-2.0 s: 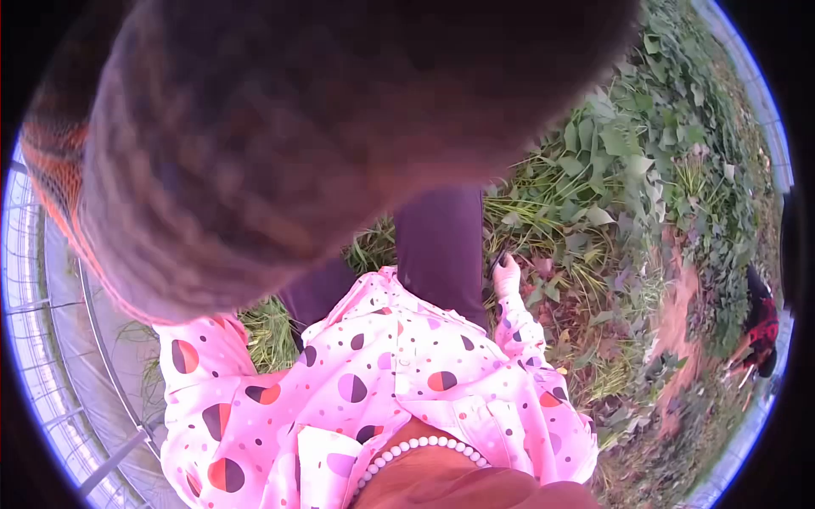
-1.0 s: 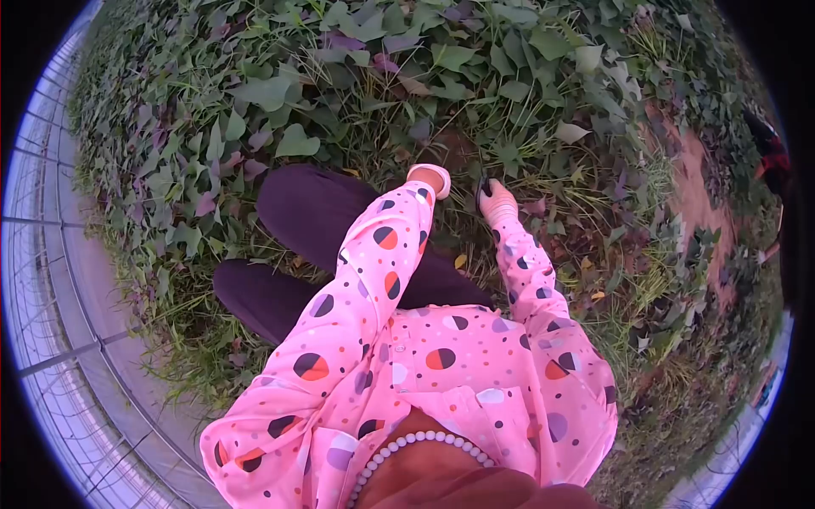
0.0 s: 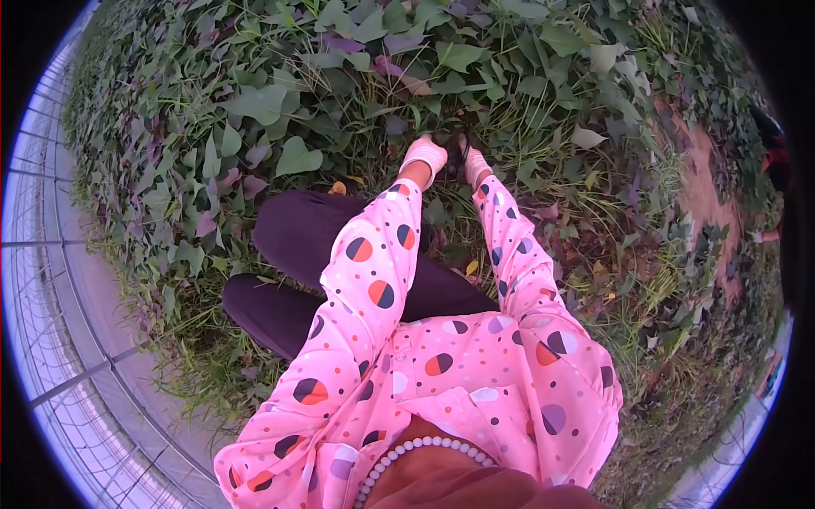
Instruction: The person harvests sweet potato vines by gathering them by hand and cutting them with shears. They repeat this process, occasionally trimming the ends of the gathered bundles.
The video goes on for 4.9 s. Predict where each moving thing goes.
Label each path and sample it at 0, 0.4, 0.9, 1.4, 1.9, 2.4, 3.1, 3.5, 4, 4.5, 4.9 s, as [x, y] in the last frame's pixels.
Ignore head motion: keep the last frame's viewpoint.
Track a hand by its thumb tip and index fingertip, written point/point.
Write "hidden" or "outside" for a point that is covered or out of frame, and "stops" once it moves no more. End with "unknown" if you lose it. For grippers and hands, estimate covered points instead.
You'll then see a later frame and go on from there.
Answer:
black shears: [462, 145] [457, 137] [455, 142] [478, 128] [522, 144] [608, 186] [516, 170] [453, 169] [459, 157] [465, 147] [499, 102]
bundle of sweet potato vines: hidden hidden hidden hidden hidden [565, 168] [263, 78] [261, 71] [335, 55] [388, 64] [427, 76]
left hand: [439, 151]/[427, 137] [443, 150]/[431, 139] [440, 148]/[428, 138] [446, 149]/[437, 142] [446, 150]/[440, 146] [549, 188]/[551, 173] [193, 96]/[222, 100] [239, 75]/[254, 72] [366, 53]/[356, 52] [427, 70]/[415, 59] [458, 87]/[448, 79]
right hand: [458, 130]/[448, 145] [461, 124]/[443, 135] [448, 145]/[454, 152] [486, 144]/[491, 135] [496, 162]/[504, 158] [566, 207]/[568, 199] [500, 157]/[481, 160] [455, 150]/[438, 162] [437, 153]/[439, 157] [464, 157]/[474, 153] [459, 98]/[469, 92]

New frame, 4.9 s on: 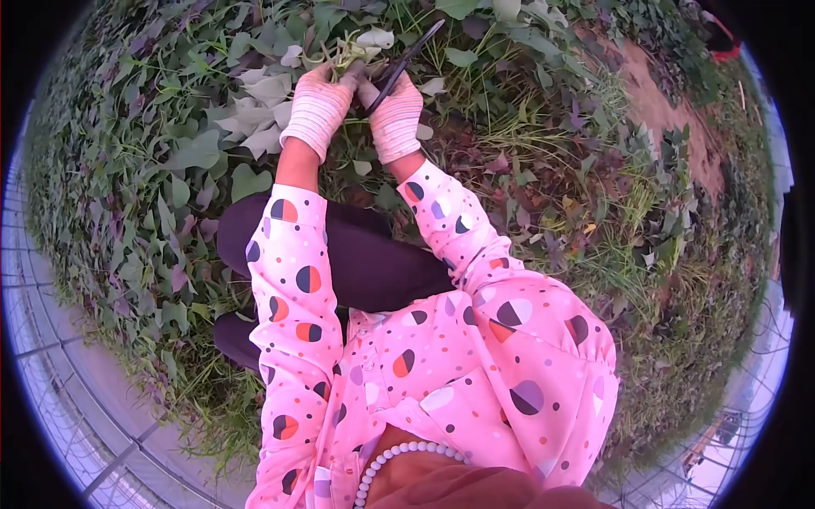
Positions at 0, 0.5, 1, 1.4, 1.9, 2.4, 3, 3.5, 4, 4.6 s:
black shears: [397, 69] [456, 136] [462, 147] [474, 135] [464, 113] [457, 106] [438, 90] [422, 90] [452, 99] [446, 88]
bundle of sweet potato vines: [325, 70] [301, 78] [309, 73] [319, 69] [327, 66] [331, 60] [389, 66] [276, 81] [248, 75] [266, 59]
left hand: [354, 69]/[347, 67] [319, 69]/[302, 65] [329, 67]/[314, 61] [341, 65]/[325, 57] [363, 63]/[342, 56] [364, 65]/[345, 58] [396, 92]/[396, 63] [249, 59]/[220, 65] [210, 65]/[197, 75] [249, 39]/[232, 48]
right hand: [358, 79]/[367, 70] [458, 116]/[435, 131] [463, 132]/[455, 141] [468, 131]/[466, 136] [462, 122]/[474, 115] [455, 121]/[464, 119] [404, 96]/[407, 102] [413, 87]/[412, 104] [450, 102]/[452, 114] [431, 89]/[442, 101]

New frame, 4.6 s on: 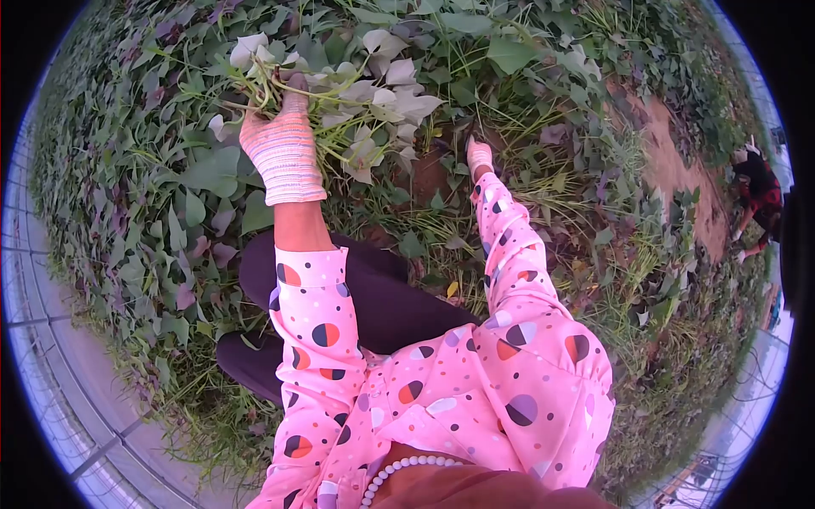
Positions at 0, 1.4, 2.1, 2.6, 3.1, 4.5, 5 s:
black shears: [476, 132] hidden [492, 144] [552, 175] [502, 142] [514, 234] [512, 225]
bundle of sweet potato vines: [318, 99] [345, 95] [316, 112] [331, 126] [307, 165] [336, 151] [342, 159]
left hand: [303, 72]/[279, 75] [378, 71]/[360, 60] [347, 117]/[336, 69] [357, 135]/[349, 62] [292, 176]/[289, 95] [293, 108]/[256, 110] [311, 118]/[267, 111]
right hand: [462, 133]/[470, 144] [493, 137]/[501, 136] [488, 150]/[500, 142] [526, 164]/[534, 156] [452, 155]/[459, 133] [503, 234]/[497, 240] [503, 224]/[498, 229]

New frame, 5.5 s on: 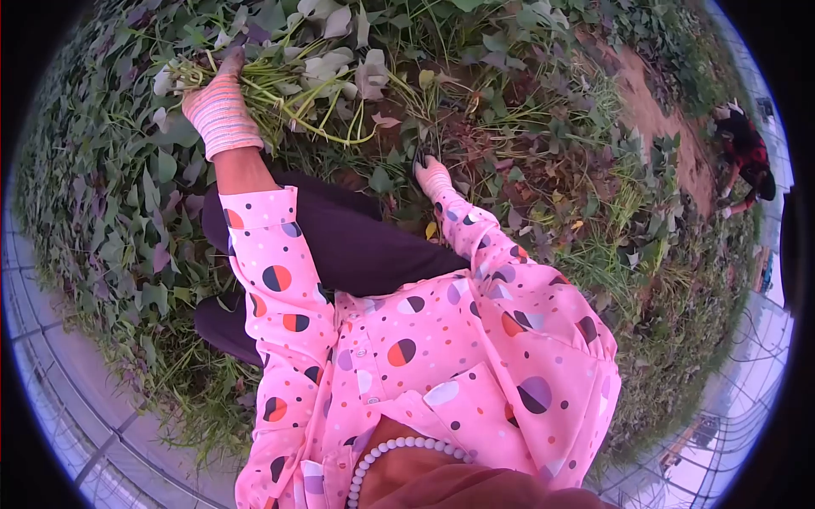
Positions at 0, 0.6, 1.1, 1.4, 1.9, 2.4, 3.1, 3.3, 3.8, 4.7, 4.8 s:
black shears: [422, 154] [454, 149] [453, 126] [455, 113] [448, 75] [501, 157] [512, 147] [507, 136] [521, 131] [549, 120] [549, 115]
bundle of sweet potato vines: [274, 81] [269, 78] [298, 62] [311, 61] [367, 70] [317, 56] [311, 53] [308, 50] [315, 50] [329, 47] [336, 46]
left hand: [237, 49]/[204, 67] [240, 44]/[214, 67] [312, 42]/[289, 37] [331, 46]/[320, 40] [398, 88]/[389, 63] [342, 44]/[324, 37] [326, 31]/[308, 36] [309, 32]/[277, 35] [302, 27]/[275, 28] [320, 26]/[290, 26] [327, 24]/[297, 23]
right hand: [415, 161]/[424, 159] [451, 141]/[437, 154] [454, 117]/[448, 130] [445, 105]/[445, 113] [416, 78]/[415, 78] [493, 156]/[493, 167] [513, 142]/[503, 154] [503, 130]/[499, 143] [510, 121]/[517, 130] [542, 118]/[554, 128] [545, 115]/[557, 124]

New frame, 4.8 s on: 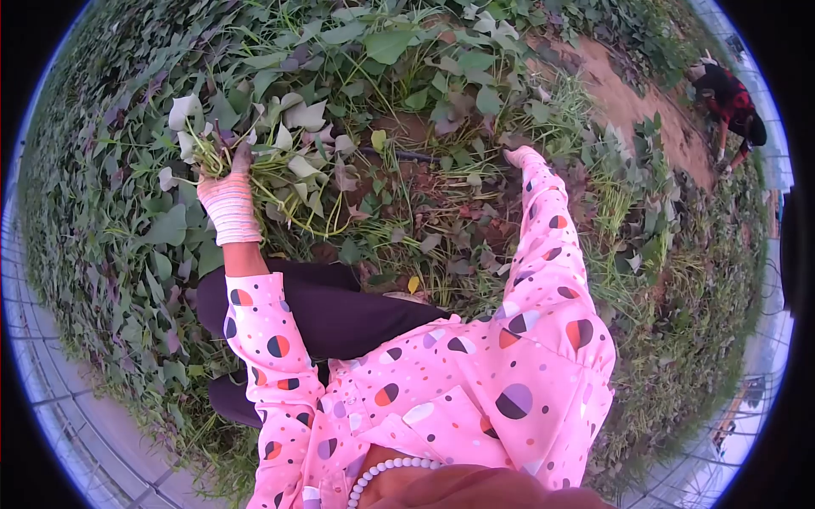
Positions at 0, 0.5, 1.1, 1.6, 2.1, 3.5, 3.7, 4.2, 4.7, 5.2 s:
black shears: [509, 143] hidden hidden [530, 116] [580, 78] [249, 155] [245, 155] [222, 147] [256, 134] [228, 160]
bundle of sweet potato vines: [261, 155] [264, 145] [267, 137] [261, 133] [279, 133] [216, 220] [214, 213] [222, 212] [221, 207] [218, 196]
left hand: [243, 142]/[226, 140] [256, 140]/[241, 134] [260, 140]/[247, 131] [265, 131]/[255, 123] [326, 121]/[309, 111] [201, 229]/[199, 192] [206, 220]/[204, 187] [217, 208]/[206, 181] [219, 214]/[198, 163] [247, 222]/[228, 164]
right hand: [504, 143]/[520, 148] [490, 138]/[505, 140] [512, 117]/[517, 122] [519, 112]/[526, 114] [560, 69]/[558, 73] [238, 181]/[233, 167] [231, 180]/[222, 165] [217, 183]/[206, 150] [236, 168]/[229, 141] [219, 195]/[218, 160]

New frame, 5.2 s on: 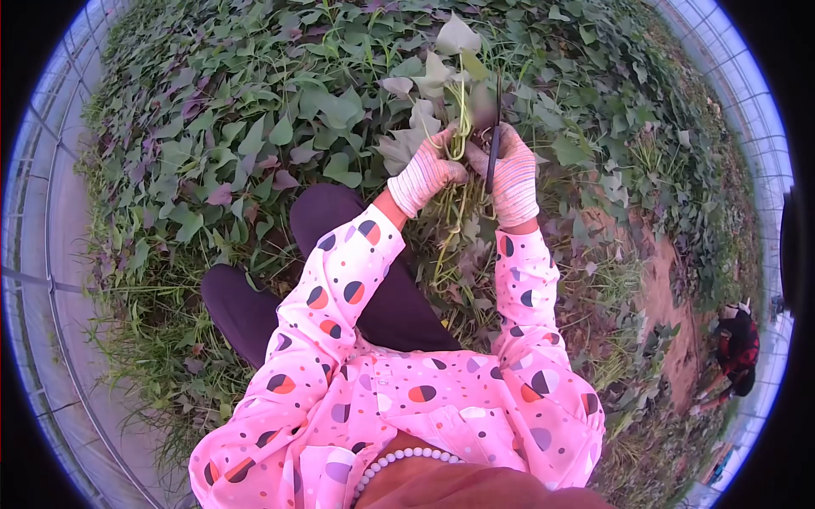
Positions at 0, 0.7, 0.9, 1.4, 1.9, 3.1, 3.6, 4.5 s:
black shears: [494, 134] [524, 163] [512, 159] [521, 192] [516, 236] [544, 209] [526, 207] [528, 186]
bundle of sweet potato vines: [456, 143] [470, 170] [468, 165] [417, 138] [399, 115] [437, 111] [456, 113] [473, 209]
left hand: [463, 180]/[480, 134] [494, 204]/[494, 156] [498, 189]/[499, 165] [388, 99]/[394, 96] [365, 78]/[371, 80] [424, 91]/[416, 79] [457, 97]/[439, 78] [487, 234]/[497, 195]
right hand: [468, 145]/[480, 124] [491, 157]/[504, 147] [473, 163]/[487, 147] [514, 182]/[515, 182] [528, 219]/[534, 225] [537, 208]/[544, 210] [521, 212]/[530, 214] [506, 204]/[509, 192]

